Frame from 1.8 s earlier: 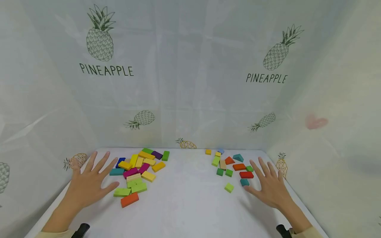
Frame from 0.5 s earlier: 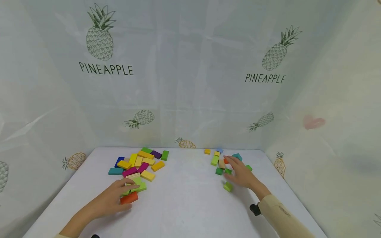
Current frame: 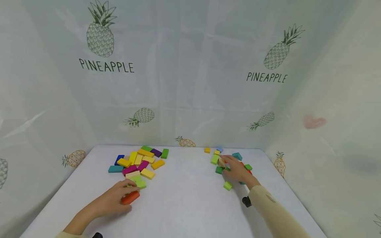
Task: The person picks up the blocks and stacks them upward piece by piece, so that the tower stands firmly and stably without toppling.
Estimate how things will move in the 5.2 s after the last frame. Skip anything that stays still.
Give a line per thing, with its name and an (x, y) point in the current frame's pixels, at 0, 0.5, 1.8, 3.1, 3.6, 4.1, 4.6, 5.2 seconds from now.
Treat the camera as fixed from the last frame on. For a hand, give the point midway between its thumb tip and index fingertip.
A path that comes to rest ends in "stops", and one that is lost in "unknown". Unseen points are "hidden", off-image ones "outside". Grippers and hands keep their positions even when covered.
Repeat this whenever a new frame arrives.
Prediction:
orange rectangular block: (130, 198) (134, 200) (141, 199) (163, 186) (172, 187) (177, 188) stops
natural wood rectangular block: (221, 163) (222, 163) (221, 164) (203, 177) (195, 185) (190, 187) (187, 188) (186, 188)
left hand: (135, 204) (136, 206) (142, 204) (165, 190) (174, 191) (179, 192) stops
right hand: (224, 164) (222, 165) (222, 166) (202, 179) (194, 187) (189, 191) (187, 191) (185, 191)

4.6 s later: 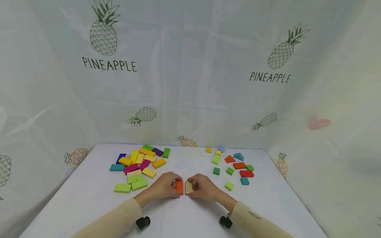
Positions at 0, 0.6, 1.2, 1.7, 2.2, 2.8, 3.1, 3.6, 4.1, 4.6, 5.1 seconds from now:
lime green rectangular block: (216, 159) (216, 159) (216, 159) (216, 159) (215, 160) (215, 160) (215, 161) (212, 163) (213, 165) (213, 165) (205, 171)
right hand: (188, 191) (187, 191) (191, 188) (215, 164) (217, 163) (217, 165) (215, 165) (212, 166) (216, 167) (214, 167) (205, 174)

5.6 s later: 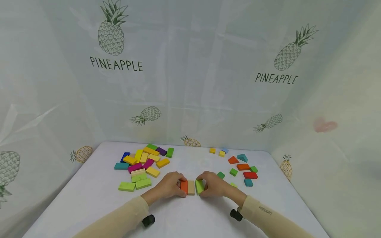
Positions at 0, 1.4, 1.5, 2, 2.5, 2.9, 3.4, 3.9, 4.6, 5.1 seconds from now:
dark orange rectangular block: (243, 167) (243, 167) (243, 167) (243, 167) (243, 167) (243, 166) (240, 166) (241, 166) (218, 177) (204, 187)
right hand: (198, 190) (192, 191) (192, 192) (197, 187) (235, 169) (245, 168) (241, 169) (241, 168) (218, 179) (203, 190)

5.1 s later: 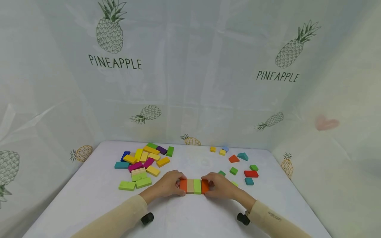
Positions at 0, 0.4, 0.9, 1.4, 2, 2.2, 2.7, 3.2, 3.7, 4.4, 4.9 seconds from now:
red rectangular block: (251, 174) (251, 174) (251, 174) (251, 174) (251, 174) (251, 174) (251, 173) (250, 173) (238, 168) (198, 172) (193, 173)
right hand: (204, 189) (200, 190) (197, 190) (196, 191) (235, 175) (246, 172) (254, 175) (253, 177) (240, 171) (198, 175) (193, 175)

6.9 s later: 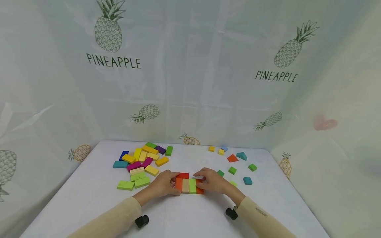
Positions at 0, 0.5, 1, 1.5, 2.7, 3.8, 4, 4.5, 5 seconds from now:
golden yellow rectangular block: (162, 161) (162, 161) (162, 161) (162, 161) (164, 161) (187, 165) (193, 169) (196, 174) (197, 175)
left hand: (181, 186) (181, 186) (181, 186) (181, 186) (163, 163) (187, 168) (192, 171) (196, 176) (195, 177)

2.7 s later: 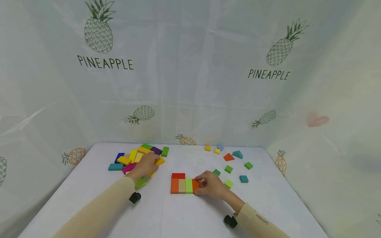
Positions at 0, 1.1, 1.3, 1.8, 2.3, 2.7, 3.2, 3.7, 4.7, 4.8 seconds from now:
golden yellow rectangular block: (160, 161) (183, 166) (188, 169) (192, 174) stops
left hand: (159, 164) (183, 168) (188, 171) (192, 176) (191, 177) (189, 177) (181, 185) stops

